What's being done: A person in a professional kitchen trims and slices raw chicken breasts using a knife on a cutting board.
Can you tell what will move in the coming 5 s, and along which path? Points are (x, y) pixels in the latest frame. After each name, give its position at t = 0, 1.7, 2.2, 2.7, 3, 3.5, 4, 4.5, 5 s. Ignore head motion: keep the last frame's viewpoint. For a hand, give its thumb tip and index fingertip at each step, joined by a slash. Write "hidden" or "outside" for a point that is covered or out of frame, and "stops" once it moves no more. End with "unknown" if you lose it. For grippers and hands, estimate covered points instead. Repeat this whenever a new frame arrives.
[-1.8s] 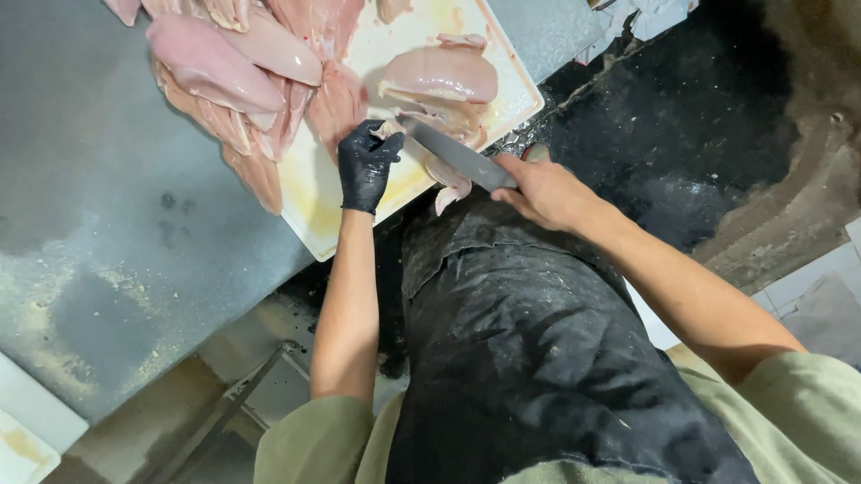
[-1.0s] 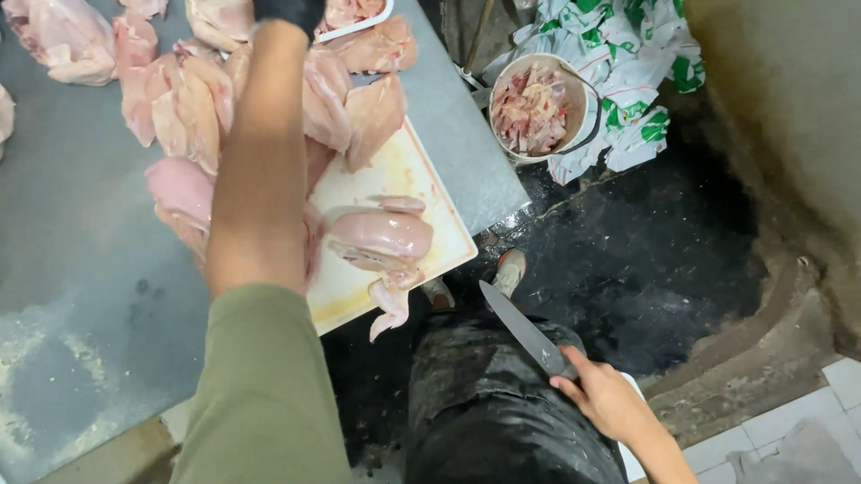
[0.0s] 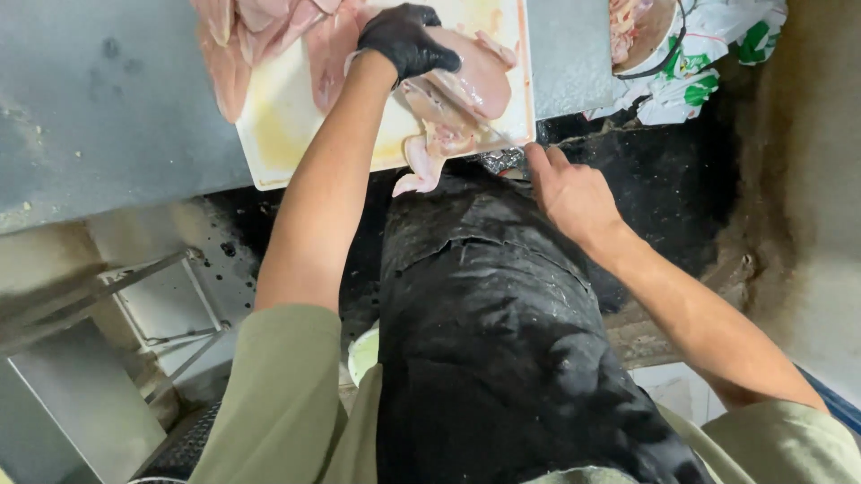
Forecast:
kitchen knife: (487, 126) (471, 131) (464, 125) (467, 123) (460, 145) (488, 146) (532, 211) (497, 146) (452, 131)
bone-in chicken carcass with wings: (455, 91) hidden hidden hidden (446, 107) (439, 78) stops
right hand: (542, 173)/(538, 158) (496, 170)/(507, 164) (493, 153)/(508, 152) (494, 149)/(510, 143) (487, 179)/(503, 175) (513, 197)/(531, 199) (537, 269)/(544, 273) (519, 215)/(516, 177) (486, 183)/(484, 151)

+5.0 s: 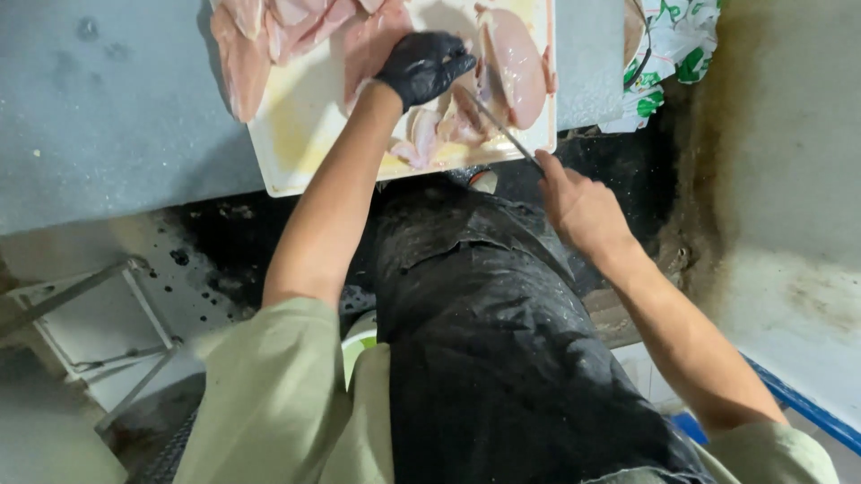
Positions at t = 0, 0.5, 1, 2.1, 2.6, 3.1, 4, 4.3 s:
kitchen knife: (509, 136) (496, 132) (495, 141) (478, 135) (561, 203) (571, 182) (524, 99) (524, 97)
bone-in chicken carcass with wings: (491, 81) (494, 95) (490, 92) (504, 85) (504, 85) (504, 85) (500, 106) (498, 109)
small chicken trimming: hidden hidden hidden (425, 117) outside hidden hidden hidden
left hand: (474, 62)/(463, 56) (495, 89)/(474, 74) (476, 78)/(456, 65) (432, 113)/(426, 118) outside outside (493, 96)/(471, 77) (492, 99)/(466, 82)
right hand: (543, 188)/(539, 157) (537, 170)/(527, 147) (524, 181)/(540, 185) (498, 170)/(500, 175) (582, 250)/(575, 259) (592, 236)/(583, 211) (566, 171)/(549, 123) (565, 167)/(548, 116)

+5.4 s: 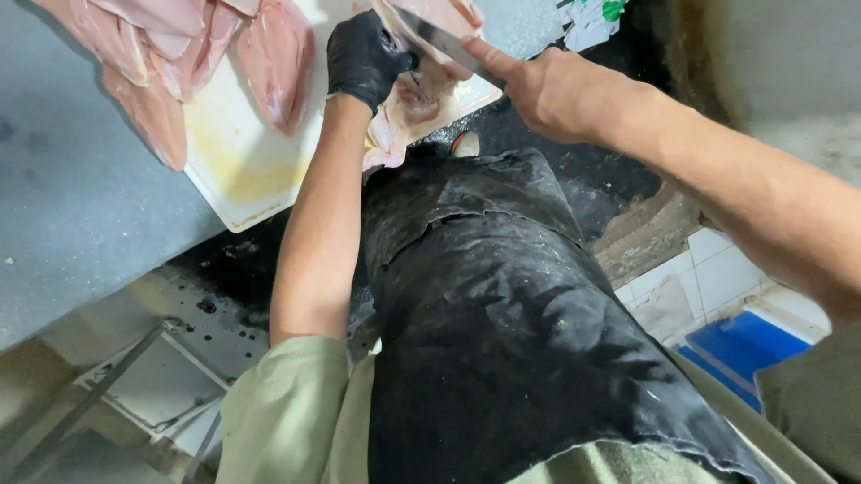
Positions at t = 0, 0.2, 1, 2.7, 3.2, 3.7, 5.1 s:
kitchen knife: (448, 46) (460, 59) (451, 73) (492, 47) (495, 47) (499, 144) (426, 34)
bone-in chicken carcass with wings: (430, 56) (431, 62) (422, 53) outside hidden hidden (395, 33)
left hand: (412, 56)/(388, 49) (412, 58)/(389, 50) (407, 55)/(389, 55) outside unknown
right hand: (524, 87)/(478, 37) (533, 99)/(488, 50) (548, 124)/(477, 73) (539, 126)/(498, 55) (522, 113)/(490, 50) (539, 188)/(510, 130) (560, 19)/(450, 23)

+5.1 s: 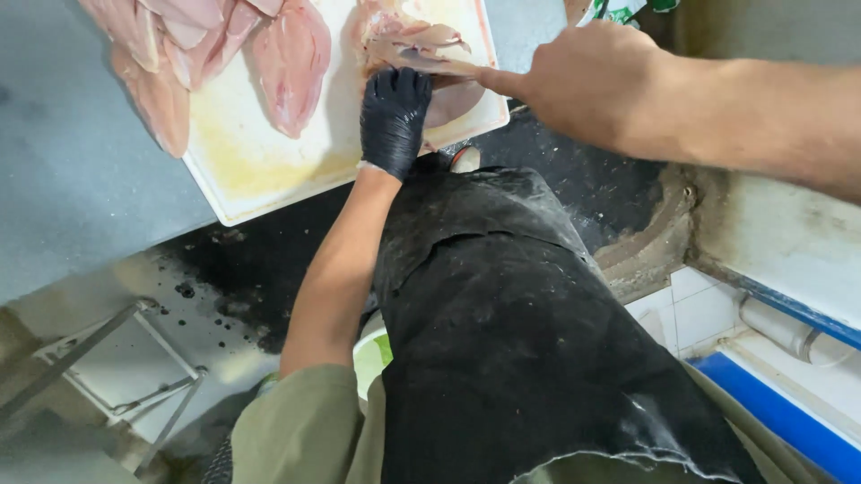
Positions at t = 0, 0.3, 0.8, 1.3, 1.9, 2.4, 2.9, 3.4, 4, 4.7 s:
kitchen knife: (451, 69) (593, 99) (453, 103) (442, 102) (487, 129) (492, 135) (476, 128) (482, 134) (469, 122) (440, 110)
bone-in chicken carcass with wings: (420, 60) (406, 65) (407, 71) (414, 69) (413, 75) (415, 73) (414, 71) (424, 71) (453, 140) (453, 140)
boneless chicken breast fillet: hidden hidden hidden hidden hidden hidden hidden (427, 139) (409, 125) (388, 106)
left hand: (404, 95)/(413, 89) (397, 83)/(405, 98) (399, 102)/(403, 115) (412, 123)/(414, 107) (419, 108)/(420, 108) (417, 130)/(413, 111) (408, 136)/(416, 115) (411, 167)/(405, 119) (410, 155)/(386, 99) (403, 132)/(359, 77)
right hand: (580, 75)/(475, 62) (711, 100)/(611, 75) (556, 117)/(466, 90) (553, 123)/(449, 93) (546, 172)/(497, 133) (578, 193)/(525, 150) (506, 154)/(462, 121) (547, 181)/(501, 146) (530, 177)/(489, 137) (483, 161)/(459, 117)

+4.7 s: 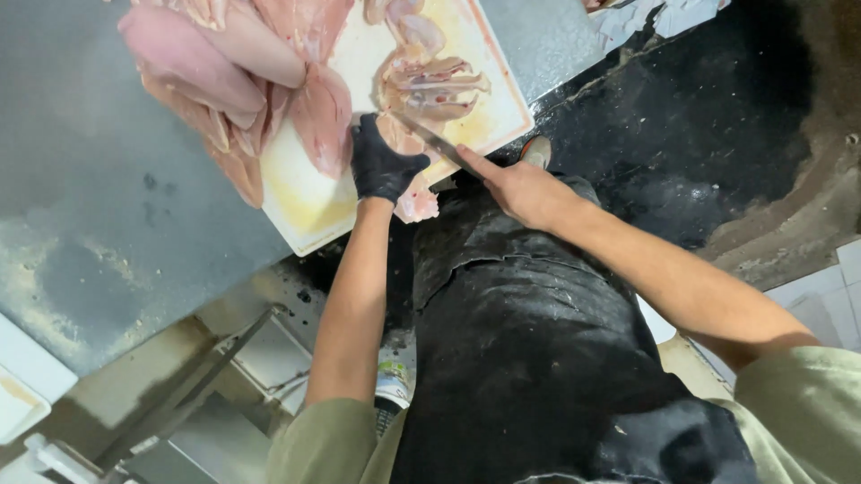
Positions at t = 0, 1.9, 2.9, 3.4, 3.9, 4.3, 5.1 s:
kitchen knife: (441, 145) (431, 196) (425, 195) (416, 200) (438, 198) (395, 205) (382, 210)
boneless chicken breast fillet: (404, 145) hidden hidden (374, 188) stops
small bit of chicken fat: hidden hidden hidden hidden (376, 204) (370, 216) (316, 200)
right hand: (492, 185)/(460, 149) (488, 231)/(455, 199) (462, 213)/(434, 186) (461, 229)/(437, 198) (490, 231)/(464, 196) (441, 226)/(412, 196) (432, 232)/(395, 201)

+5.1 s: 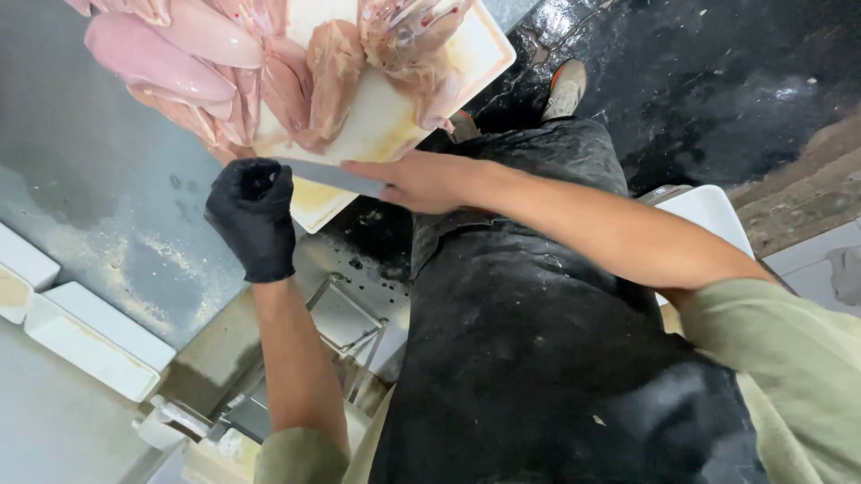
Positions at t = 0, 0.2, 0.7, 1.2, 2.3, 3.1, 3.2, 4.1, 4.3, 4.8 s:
kitchen knife: (336, 177) (319, 191) (490, 153) (481, 147) (360, 172) (461, 169) (465, 163) (476, 158) (474, 144) (450, 75)
bone-in chicken carcass with wings: (414, 38) (414, 38) (414, 38) (414, 38) (414, 38) (414, 38) (414, 38) (414, 38) (414, 38) (427, 20)
boneless chicken breast fillet: (332, 78) (332, 78) (332, 78) (332, 78) (332, 78) (332, 78) (332, 78) outside outside outside
small bit of chicken fat: (270, 176) (256, 188) hidden hidden hidden hidden hidden hidden hidden hidden
left hand: (284, 170)/(273, 168) (272, 179)/(257, 178) outside (324, 101)/(328, 78) (310, 138)/(311, 143) unknown
right hand: (391, 192)/(350, 166) (360, 195)/(319, 174) (545, 194)/(513, 145) (531, 194)/(502, 141) (395, 184)/(364, 154) (510, 210)/(482, 162) (513, 209)/(489, 158) (523, 217)/(505, 154) (518, 211)/(500, 146) (480, 121)/(506, 117)

